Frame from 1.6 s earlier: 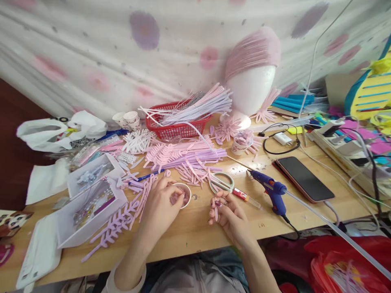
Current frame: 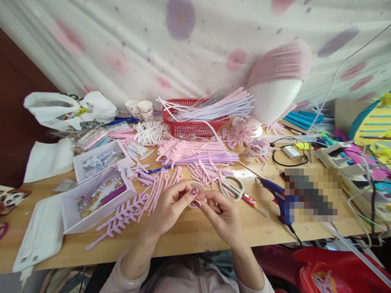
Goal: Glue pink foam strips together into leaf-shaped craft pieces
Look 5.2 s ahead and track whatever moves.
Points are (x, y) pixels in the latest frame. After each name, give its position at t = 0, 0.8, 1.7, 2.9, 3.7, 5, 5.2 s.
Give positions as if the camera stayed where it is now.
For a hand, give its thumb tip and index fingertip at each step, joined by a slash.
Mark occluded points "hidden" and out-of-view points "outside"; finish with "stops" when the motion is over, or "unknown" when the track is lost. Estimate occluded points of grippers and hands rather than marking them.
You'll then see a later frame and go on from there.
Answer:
small paper cup of pink pieces: (196, 194) (196, 194) (190, 187) (188, 179) stops
short pink fuzzy strip: (197, 200) (202, 197) (179, 194) (218, 216) (216, 211) (214, 207) (214, 208)
left hand: (198, 190)/(195, 203) (199, 190)/(192, 204) (180, 192)/(178, 197) (217, 223)/(216, 196) (213, 205)/(210, 211) (209, 200)/(214, 207) (214, 203)/(213, 212)
right hand: (198, 201)/(195, 201) (211, 198)/(208, 197) (190, 199)/(189, 183) (221, 207)/(219, 219) (224, 211)/(218, 222) unknown

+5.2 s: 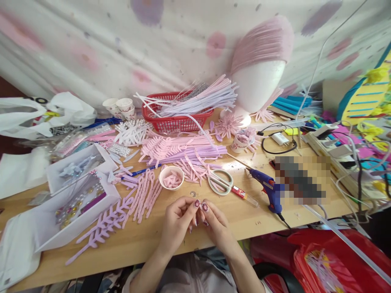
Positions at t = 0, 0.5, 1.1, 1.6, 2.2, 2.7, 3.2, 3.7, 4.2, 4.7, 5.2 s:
short pink fuzzy strip: (200, 206) (198, 207) (201, 210) (192, 198) (161, 184) (161, 184) (177, 188) (195, 192) (200, 205) (195, 206) (204, 188)
left hand: (198, 201)/(199, 210) (196, 203)/(194, 216) (199, 206)/(196, 217) (183, 200)/(182, 210) (158, 187)/(156, 202) (158, 187)/(158, 198) (170, 176)/(173, 178) (183, 192)/(186, 196) (196, 207)/(200, 211) (188, 207)/(194, 212) (164, 181)/(170, 177)
right hand: (204, 206)/(202, 222) (201, 206)/(202, 225) (205, 209)/(205, 227) (217, 199)/(214, 215) (213, 170)/(211, 172) (211, 172)/(208, 172) (220, 173)/(220, 177) (214, 187)/(206, 189) (205, 201)/(205, 214) (197, 200)/(198, 212) (204, 178)/(199, 177)

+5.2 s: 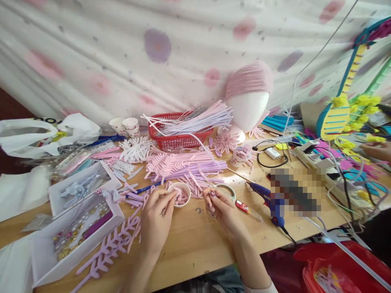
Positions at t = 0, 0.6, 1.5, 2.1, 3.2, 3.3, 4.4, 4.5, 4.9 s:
short pink fuzzy strip: (211, 203) (217, 211) (216, 214) (214, 221) (212, 220) (211, 220) (204, 232) stops
left hand: (173, 198)/(178, 194) (216, 227)/(218, 196) (210, 221)/(207, 204) (205, 225)/(202, 213) (207, 220)/(207, 217) (206, 221)/(210, 224) (205, 229)/(202, 239) stops
right hand: (211, 193)/(205, 192) (216, 207)/(210, 186) (220, 212)/(217, 222) (220, 219)/(213, 232) (214, 211)/(215, 235) (213, 213)/(213, 237) (207, 232)/(208, 252) (207, 234)/(209, 254) (206, 232)/(210, 255)

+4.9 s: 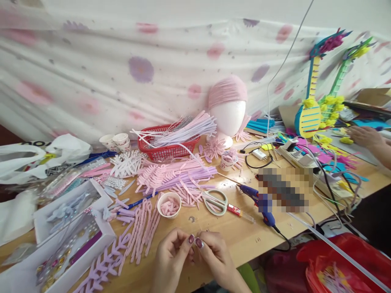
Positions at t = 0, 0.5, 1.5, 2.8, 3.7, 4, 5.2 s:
short pink fuzzy strip: (195, 241) (197, 237) hidden (205, 225) (200, 227) (200, 228) (197, 237)
left hand: (194, 236)/(192, 248) (195, 236)/(194, 247) (169, 214)/(167, 221) (202, 234)/(202, 213) (197, 225)/(198, 233) (197, 226)/(200, 235) (194, 232)/(193, 239)
right hand: (197, 239)/(202, 264) (201, 231)/(204, 253) (214, 206)/(210, 209) (204, 218)/(204, 229) (202, 224)/(205, 246) (203, 224)/(207, 247) (200, 235)/(206, 257)

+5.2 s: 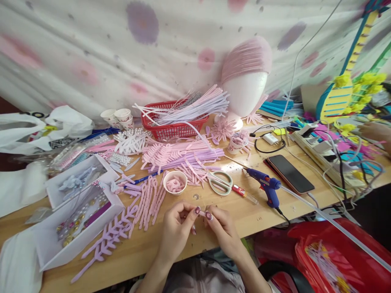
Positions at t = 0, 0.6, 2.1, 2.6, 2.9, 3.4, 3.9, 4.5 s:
short pink fuzzy strip: (202, 213) (199, 215) hidden (223, 185) (224, 188) (225, 193) (193, 203) (190, 211)
short pink fuzzy strip: hidden hidden hidden hidden hidden hidden (186, 206) (186, 215)
left hand: (200, 208)/(199, 215) (201, 210)/(198, 222) (174, 186)/(179, 183) (183, 184)/(189, 189) (180, 183)/(188, 189) (186, 184)/(192, 190) (184, 205)/(189, 205) (187, 210)/(188, 214)
right hand: (206, 212)/(210, 231) (202, 216)/(204, 235) (222, 185)/(218, 190) (225, 189)/(224, 182) (224, 192)/(222, 183) (221, 202)/(222, 200) (196, 197)/(195, 209) (194, 206)/(191, 218)

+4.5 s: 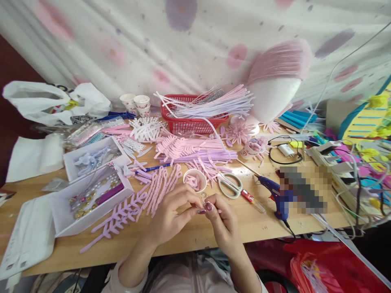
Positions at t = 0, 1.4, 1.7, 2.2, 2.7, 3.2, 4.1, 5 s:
short pink fuzzy strip: (204, 208) (222, 198) (228, 199) (222, 212) (223, 214) (220, 223) (218, 213) (210, 216)
short pink fuzzy strip: (200, 212) (195, 189) (193, 181) hidden hidden hidden hidden hidden
left hand: (202, 207)/(203, 211) (195, 191)/(199, 191) (186, 182)/(194, 178) (223, 224)/(231, 203) (228, 226)/(226, 204) (221, 215)/(217, 219) (218, 206)/(213, 222) (208, 209)/(206, 223)
right hand: (208, 204)/(203, 215) (221, 195)/(213, 192) (228, 196)/(218, 192) (224, 210)/(225, 218) (228, 208)/(225, 219) (220, 222)/(214, 229) (220, 214)/(214, 230) (211, 218)/(210, 240)

